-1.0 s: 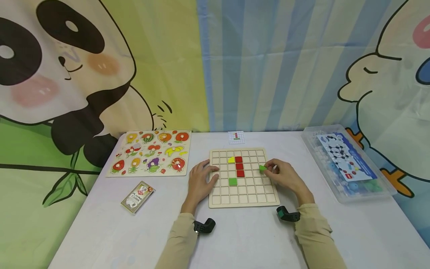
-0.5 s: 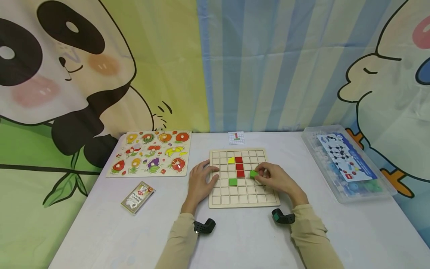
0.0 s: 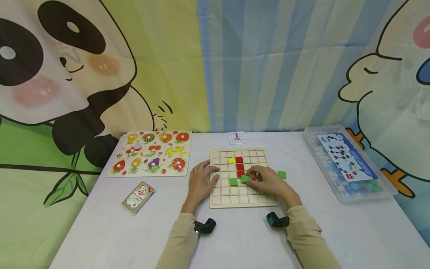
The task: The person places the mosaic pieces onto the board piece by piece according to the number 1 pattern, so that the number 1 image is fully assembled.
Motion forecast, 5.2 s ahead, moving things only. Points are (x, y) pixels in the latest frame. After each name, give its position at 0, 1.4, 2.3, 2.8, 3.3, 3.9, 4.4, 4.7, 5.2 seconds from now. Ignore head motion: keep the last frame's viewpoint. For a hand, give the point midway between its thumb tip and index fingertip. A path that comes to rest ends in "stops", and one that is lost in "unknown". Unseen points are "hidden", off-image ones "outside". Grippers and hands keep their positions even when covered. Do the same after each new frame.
green square mosaic tile: (282, 175) (282, 175) (282, 175) (282, 174) (283, 174) (282, 173) (280, 173) (275, 173) (265, 173)
right hand: (246, 181) (246, 180) (276, 168) (283, 172) (281, 176) (280, 175) (278, 174) (273, 174) (264, 174)

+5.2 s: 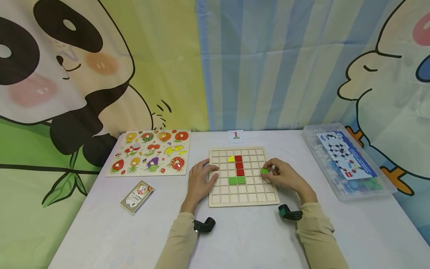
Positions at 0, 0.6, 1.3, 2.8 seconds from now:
green square mosaic tile: (265, 172) (257, 174) (250, 178) hidden
right hand: (263, 173) (254, 177) (248, 181) (241, 176)

